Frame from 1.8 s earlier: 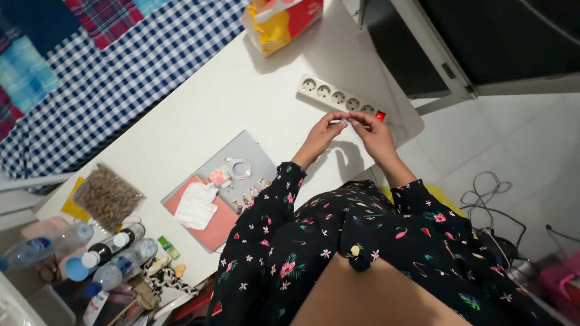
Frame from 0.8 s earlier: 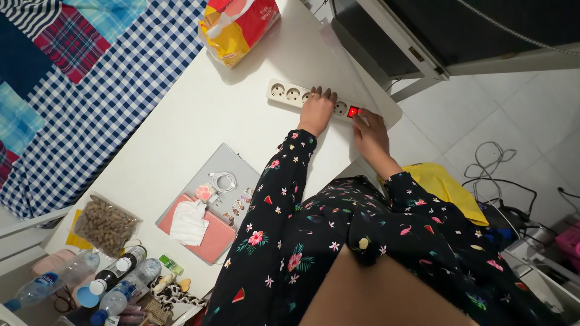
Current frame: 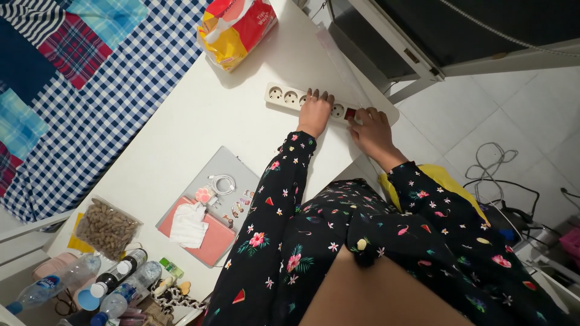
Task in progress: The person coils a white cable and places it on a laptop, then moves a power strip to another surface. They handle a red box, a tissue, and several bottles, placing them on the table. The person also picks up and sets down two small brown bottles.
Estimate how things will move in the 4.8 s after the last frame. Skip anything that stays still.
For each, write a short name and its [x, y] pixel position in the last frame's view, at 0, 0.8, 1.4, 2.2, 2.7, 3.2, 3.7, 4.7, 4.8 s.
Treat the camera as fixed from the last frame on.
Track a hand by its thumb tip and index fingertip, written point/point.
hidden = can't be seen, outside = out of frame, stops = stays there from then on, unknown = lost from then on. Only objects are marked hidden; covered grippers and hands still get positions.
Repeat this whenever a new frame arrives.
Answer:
white five-socket power strip with red switch: [311, 101] [311, 105] [316, 105] [333, 139] [409, 223] [528, 254] outside outside outside
left hand: [326, 105]/[330, 97] [326, 115]/[333, 97] [329, 132]/[320, 118] [317, 189]/[312, 175] [331, 232]/[329, 199] [379, 249]/[396, 218] [384, 196]/[379, 187] outside outside
right hand: [351, 127]/[348, 121] [341, 127]/[348, 98] [341, 133]/[349, 110] [339, 186]/[362, 168] [376, 250]/[410, 244] [450, 281]/[501, 283] [552, 297]/outside outside outside

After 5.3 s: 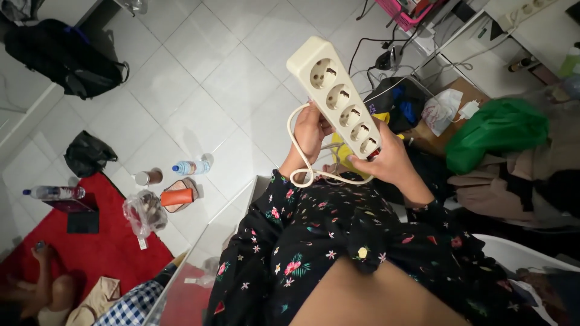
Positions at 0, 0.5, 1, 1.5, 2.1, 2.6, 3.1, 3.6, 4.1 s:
white five-socket power strip with red switch: [342, 109] [389, 21] outside outside outside outside outside outside outside
left hand: [314, 101]/[331, 103] [361, 114]/[383, 98] [347, 94]/[342, 90] outside outside outside outside outside outside
right hand: [352, 160]/[365, 119] [362, 104]/[385, 65] [399, 30]/outside outside outside outside outside outside/[562, 4] outside/[559, 10]

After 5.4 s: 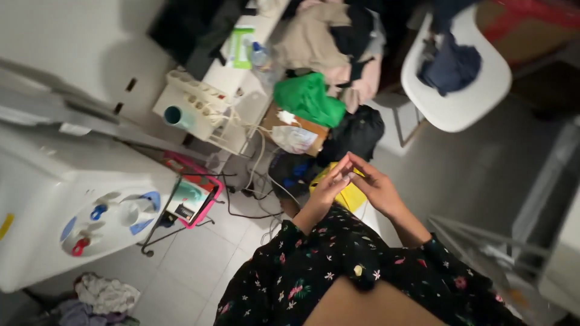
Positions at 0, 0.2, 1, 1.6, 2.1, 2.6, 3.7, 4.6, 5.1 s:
left hand: [348, 179]/[345, 157] [397, 199]/[400, 174] [546, 286]/[557, 267] outside outside outside outside outside outside
right hand: [352, 176]/[350, 155] [407, 198]/[410, 176] [558, 292]/[570, 272] outside outside outside outside [571, 291]/[560, 305] outside

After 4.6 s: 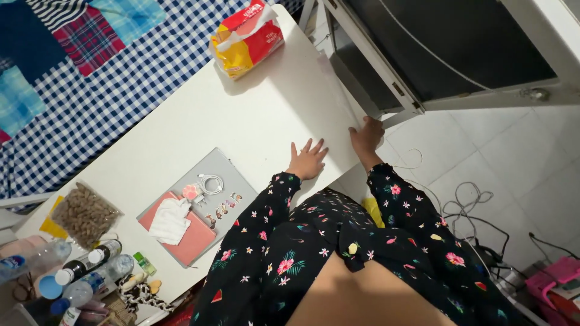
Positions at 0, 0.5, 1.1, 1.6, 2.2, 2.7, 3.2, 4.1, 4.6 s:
clear ruler in red-ended sleeve: [350, 101] [332, 103] [254, 120] [216, 165] [215, 191] [219, 226] [193, 252] [171, 267] [162, 258]
white tissue: [169, 221] [169, 221] [169, 221] [169, 221] [169, 221] [169, 221] [169, 221] [169, 222] [181, 236]
left hand: [324, 162]/[328, 149] [326, 149]/[323, 143] [267, 139]/[257, 124] [171, 162]/[153, 151] [162, 224]/[173, 222] [194, 260]/[194, 257] [172, 264]/[166, 263] [144, 279]/[143, 275] [131, 261]/[130, 257]
right hand: [351, 130]/[365, 121] [344, 139]/[348, 133] [291, 154]/[294, 146] [274, 176]/[273, 170] [267, 155]/[262, 144] [260, 180]/[254, 173] [215, 230]/[216, 222] [176, 222]/[171, 222] [173, 247]/[174, 238]

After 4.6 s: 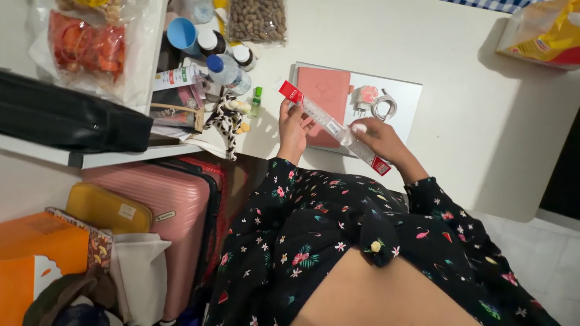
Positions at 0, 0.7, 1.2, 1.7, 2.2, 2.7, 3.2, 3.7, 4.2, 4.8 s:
clear ruler in red-ended sleeve: [335, 129] [365, 102] [353, 105] [354, 103] [346, 103] [347, 103] [355, 107] [344, 108] [350, 98] [350, 98]
white tissue: [359, 129] [364, 124] [354, 124] [356, 123] [345, 137] [343, 134] [355, 123] [346, 137] [371, 130] [413, 132]
left hand: [299, 101]/[295, 95] [349, 136]/[345, 111] [335, 139]/[343, 113] [334, 135]/[341, 107] [334, 134]/[342, 106] [333, 136]/[343, 108] [332, 136]/[342, 105] [334, 136]/[340, 103] [340, 126]/[338, 112] [395, 139]/[399, 126]
right hand: [354, 131]/[352, 124] [367, 125]/[372, 120] [351, 125]/[357, 120] [355, 125]/[360, 117] [342, 123]/[348, 123] [343, 118]/[351, 121] [353, 124]/[360, 121] [344, 118]/[350, 114] [373, 122]/[379, 111] [427, 120]/[432, 118]

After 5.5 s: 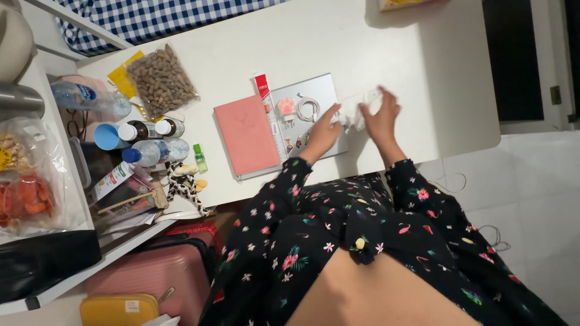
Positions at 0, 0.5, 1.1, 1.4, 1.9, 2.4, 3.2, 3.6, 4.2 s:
white tissue: [357, 110] [370, 107] stops
pink and white charger plug: [287, 109] [287, 109] [287, 107] [292, 105] [296, 106] [308, 103] [453, 154] [569, 203] outside
coiled white cable: [308, 110] [308, 110] [316, 114] [309, 108] [312, 107] [321, 106] [456, 150] [571, 202] outside
left hand: [338, 125]/[340, 104] [280, 121]/[274, 115] [292, 112]/[280, 108] [296, 111]/[286, 106] [301, 110]/[290, 103] [307, 110]/[299, 92] [438, 157]/[437, 129] [541, 199]/[545, 173] outside
right hand: [362, 105]/[380, 86] [312, 105]/[317, 93] [328, 110]/[329, 107] [317, 105]/[318, 100] [314, 101]/[313, 97] [331, 105]/[323, 90] [470, 153]/[470, 138] outside outside

